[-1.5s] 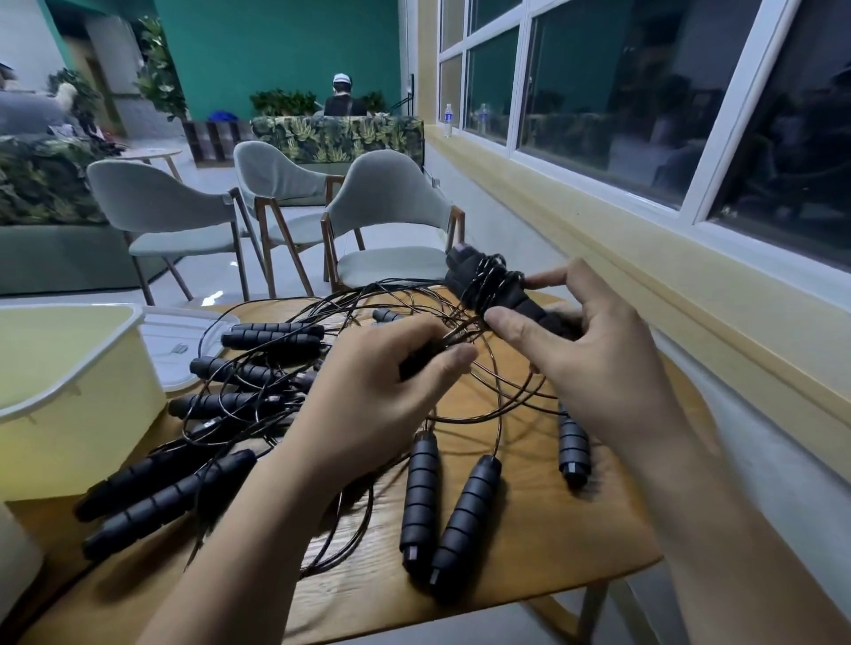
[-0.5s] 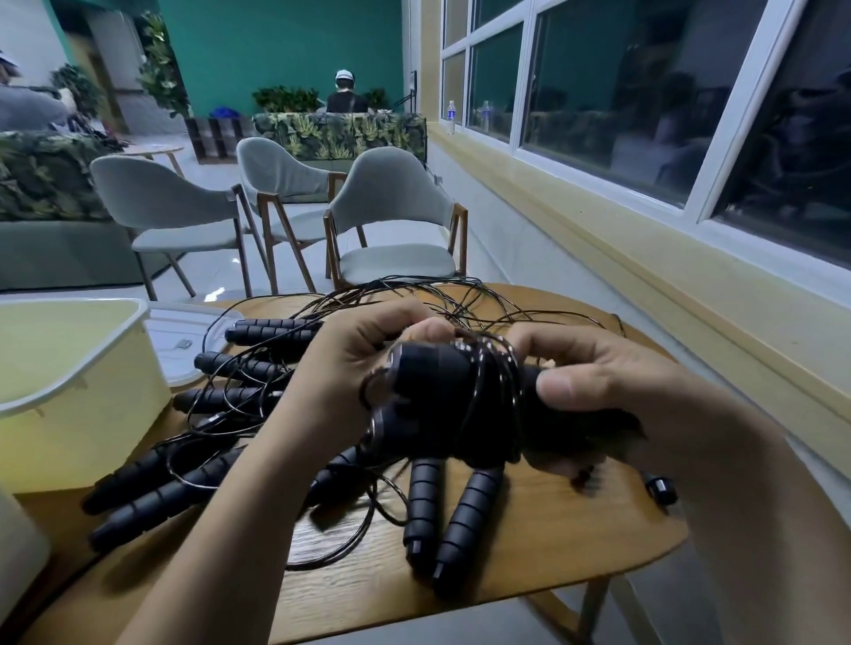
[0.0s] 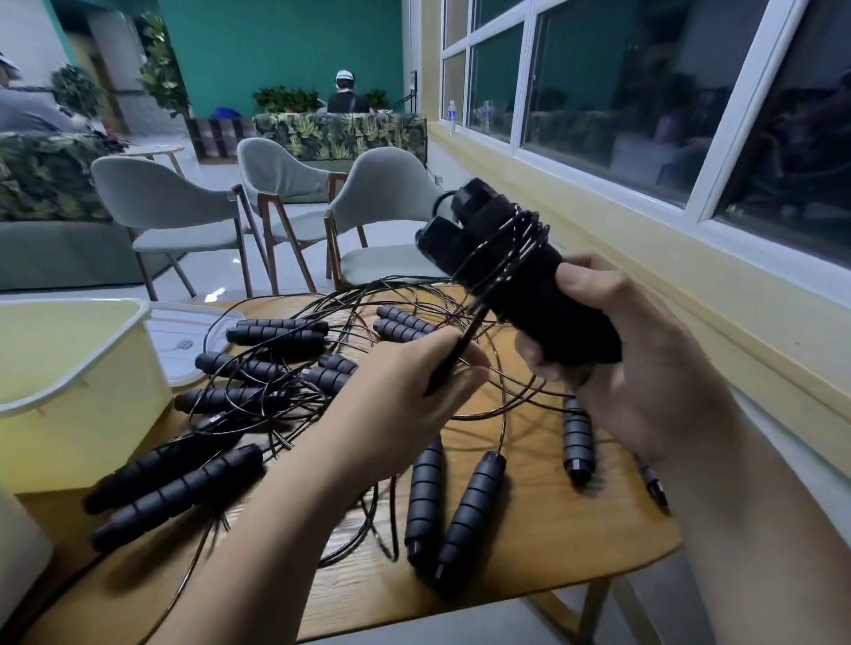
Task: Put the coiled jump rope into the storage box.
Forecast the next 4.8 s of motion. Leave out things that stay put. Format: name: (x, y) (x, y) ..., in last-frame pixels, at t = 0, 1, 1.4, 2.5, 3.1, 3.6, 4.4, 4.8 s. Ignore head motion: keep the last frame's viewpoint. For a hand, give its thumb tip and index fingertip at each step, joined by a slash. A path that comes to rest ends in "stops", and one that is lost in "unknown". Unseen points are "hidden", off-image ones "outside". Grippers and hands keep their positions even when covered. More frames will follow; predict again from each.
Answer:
black jump rope with foam handles: (516, 273) (458, 410) (477, 384) (497, 326) (451, 435) (473, 301) (416, 320) (242, 339)
left hand: (483, 372)/(482, 373) (441, 352)/(440, 340) (400, 332)/(412, 327) (479, 369)/(478, 362) (441, 357)/(459, 363) (439, 338)/(452, 353) (389, 298)/(424, 320) (243, 299)/(280, 319)
right hand: (559, 288)/(538, 287) (478, 403)/(469, 396) (547, 370)/(491, 385) (494, 332)/(505, 325) (496, 359)/(500, 402) (535, 273)/(486, 296) (427, 341)/(451, 302) (274, 374)/(306, 326)

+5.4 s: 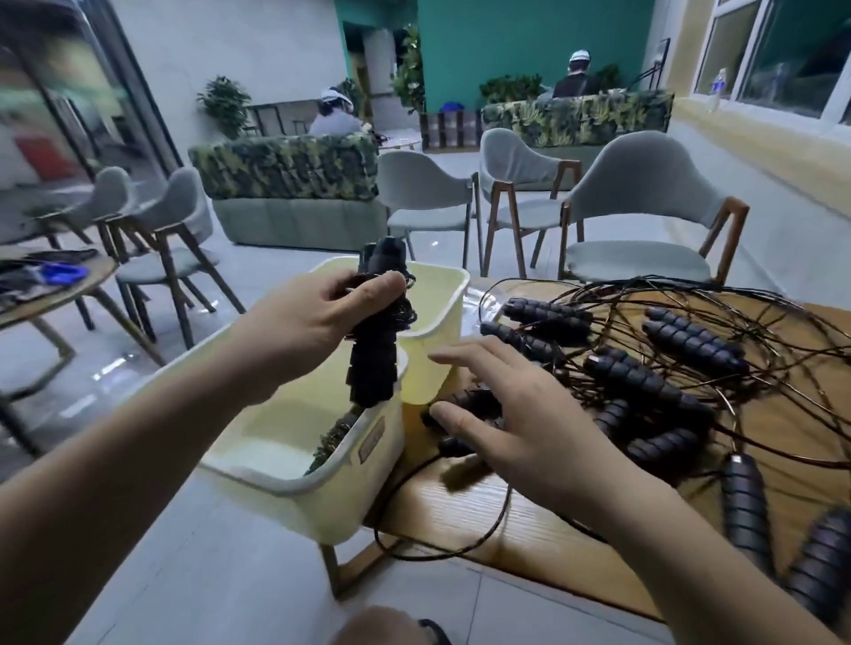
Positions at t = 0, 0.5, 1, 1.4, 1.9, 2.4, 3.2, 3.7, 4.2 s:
black jump rope with foam handles: (379, 319) (298, 373) (285, 421) (294, 432) (299, 434) (301, 426) (301, 426) hidden hidden
left hand: (394, 276)/(396, 303) (345, 363)/(308, 358) (324, 431)/(263, 417) (324, 411)/(306, 426) (321, 399)/(305, 420) (329, 344)/(311, 368) (668, 386)/(635, 399) outside/(830, 471) (797, 445)/(795, 444)
right hand: (439, 405)/(432, 353) (387, 419)/(371, 388) (400, 415)/(370, 386) (403, 421)/(367, 381) (405, 421)/(368, 378) (407, 424)/(377, 362) (676, 454)/(653, 400) outside outside

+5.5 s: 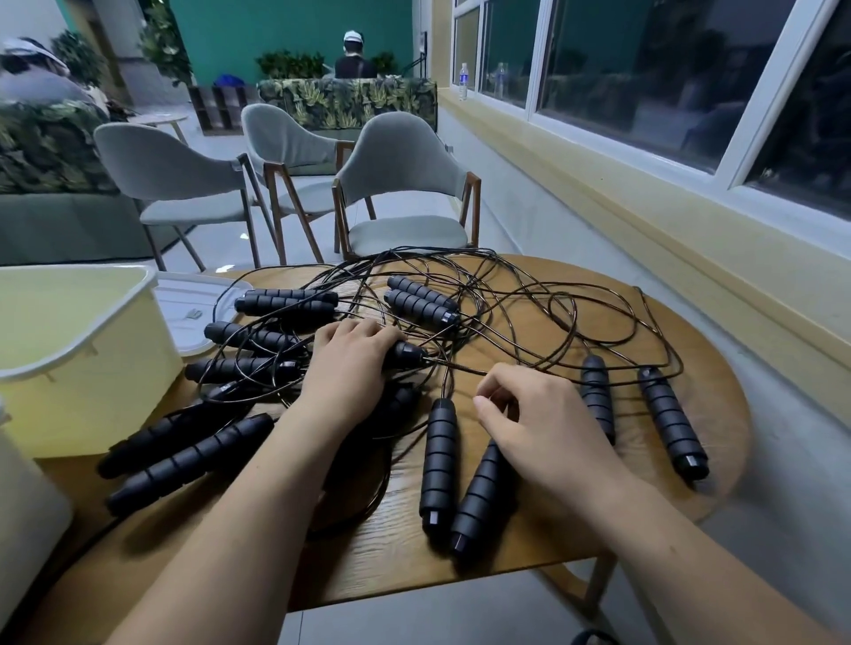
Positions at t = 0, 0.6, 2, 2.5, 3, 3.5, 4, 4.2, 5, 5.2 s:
black jump rope with foam handles: (372, 350) (419, 361) (483, 380) (525, 390) (512, 297) (557, 277) (530, 374) (525, 432) (550, 290) (558, 287)
left hand: (390, 366)/(402, 334) (452, 333)/(443, 348) (456, 303)/(467, 312) (401, 256)/(462, 330) (484, 336)/(489, 356) (504, 350)/(480, 377) (502, 355)/(480, 362) (507, 393)/(476, 372) (482, 324)/(489, 360) (492, 336)/(471, 362)
right hand: (476, 399)/(484, 408) (470, 373)/(464, 383) (464, 388)/(456, 369) (543, 412)/(491, 408) (493, 348)/(489, 313) (530, 310)/(550, 256) (519, 419)/(503, 360) (540, 481)/(503, 431) (537, 339)/(523, 306) (528, 323)/(558, 267)

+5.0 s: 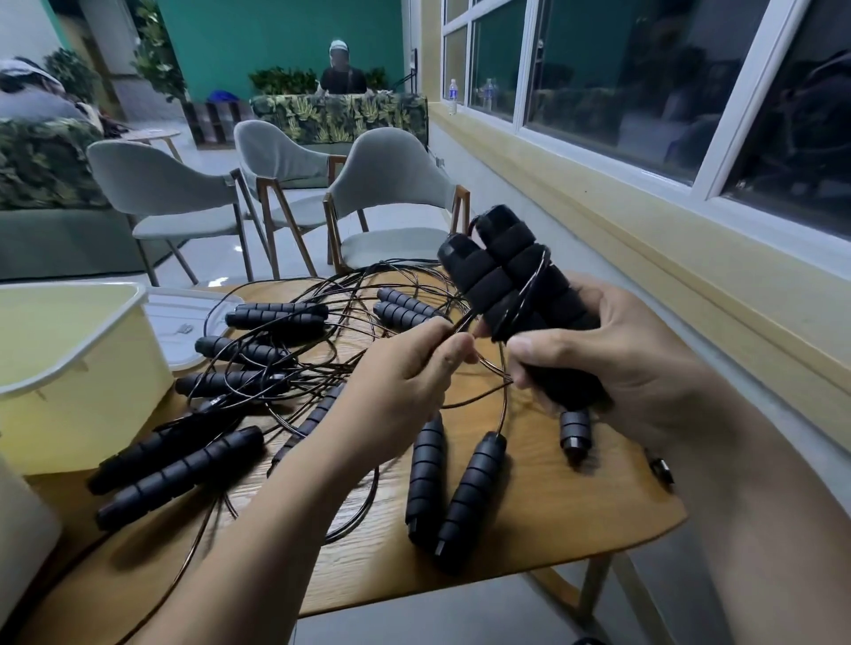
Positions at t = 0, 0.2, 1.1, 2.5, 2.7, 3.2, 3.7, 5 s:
black jump rope with foam handles: (524, 303) (532, 300) (523, 426) (544, 247) (546, 245) (509, 304) (508, 413) (530, 259)
left hand: (462, 336)/(469, 370) (472, 347)/(453, 373) (491, 421)/(460, 380) (456, 298)/(469, 297) (462, 314)/(473, 316) (462, 358)/(447, 367) (484, 372)/(470, 361) (448, 347)/(437, 364)
right hand: (511, 349)/(499, 318) (504, 335)/(534, 280) (541, 470)/(499, 409) (518, 269)/(555, 232) (527, 264)/(552, 227) (498, 340)/(506, 264) (518, 449)/(478, 371) (514, 298)/(525, 233)

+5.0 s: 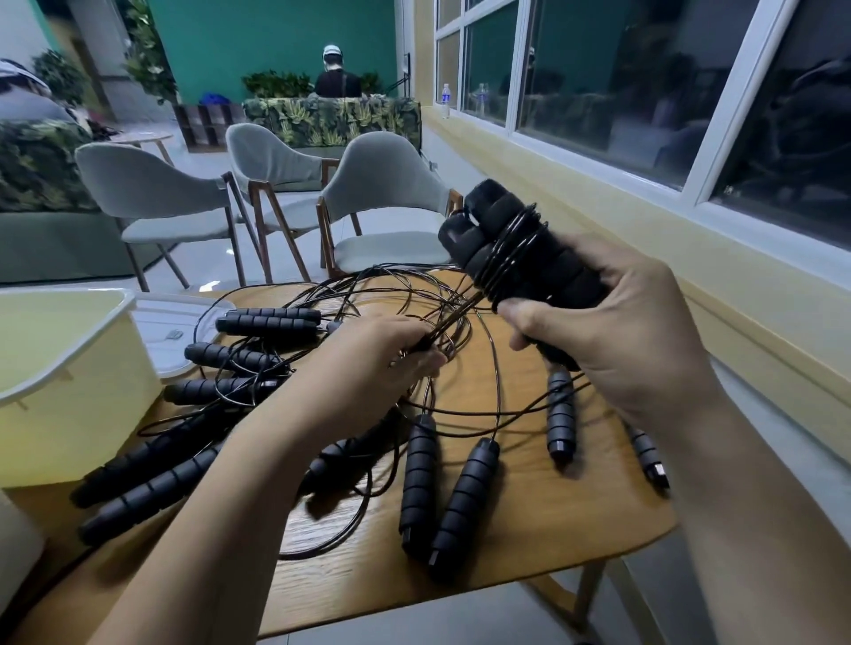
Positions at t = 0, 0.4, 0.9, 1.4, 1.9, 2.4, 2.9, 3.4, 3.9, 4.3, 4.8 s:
black jump rope with foam handles: (521, 266) (539, 259) (561, 245) (599, 227) (594, 231) (537, 258) (493, 273) (516, 260) (448, 318) (468, 395) (396, 290)
left hand: (440, 354)/(429, 370) (450, 358)/(430, 387) (394, 316)/(407, 350) (325, 295)/(314, 334) (294, 315)/(286, 358) (364, 342)/(360, 335) (451, 320)/(462, 316) (469, 342)/(457, 367) (440, 352)/(417, 350) (450, 344)/(428, 343) (369, 343)/(380, 352)
right hand: (506, 306)/(516, 241) (524, 289)/(532, 240) (544, 278)/(551, 238) (578, 259)/(588, 214) (571, 262)/(583, 215) (519, 290)/(528, 240) (478, 311)/(482, 260) (492, 296)/(527, 219) (465, 352)/(426, 311) (515, 393)/(450, 377) (416, 315)/(378, 252)

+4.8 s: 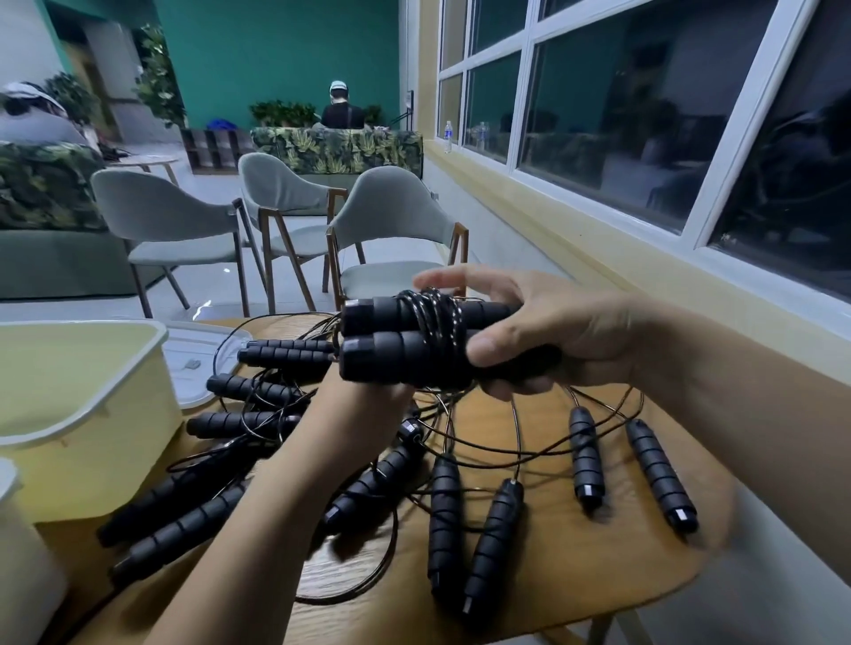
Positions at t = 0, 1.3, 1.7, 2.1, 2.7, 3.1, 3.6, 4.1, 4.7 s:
black jump rope with foam handles: (441, 340) (543, 225) (475, 264) (405, 282) (435, 302) (428, 377) (400, 459) (444, 340) (498, 329)
left hand: (407, 387)/(423, 398) (300, 312)/(316, 338) (341, 366)/(338, 365) (421, 353)/(439, 355) (423, 368)/(414, 384) (410, 349)/(395, 368) (409, 366)/(404, 382) (409, 347)/(383, 390) (485, 402)/(456, 411)
right hand: (472, 371)/(424, 303) (526, 246)/(541, 218) (476, 290)/(476, 249) (409, 309)/(396, 272) (431, 324)/(445, 279) (416, 358)/(439, 346) (426, 417)/(424, 410) (489, 356)/(457, 331) (505, 346)/(529, 320)

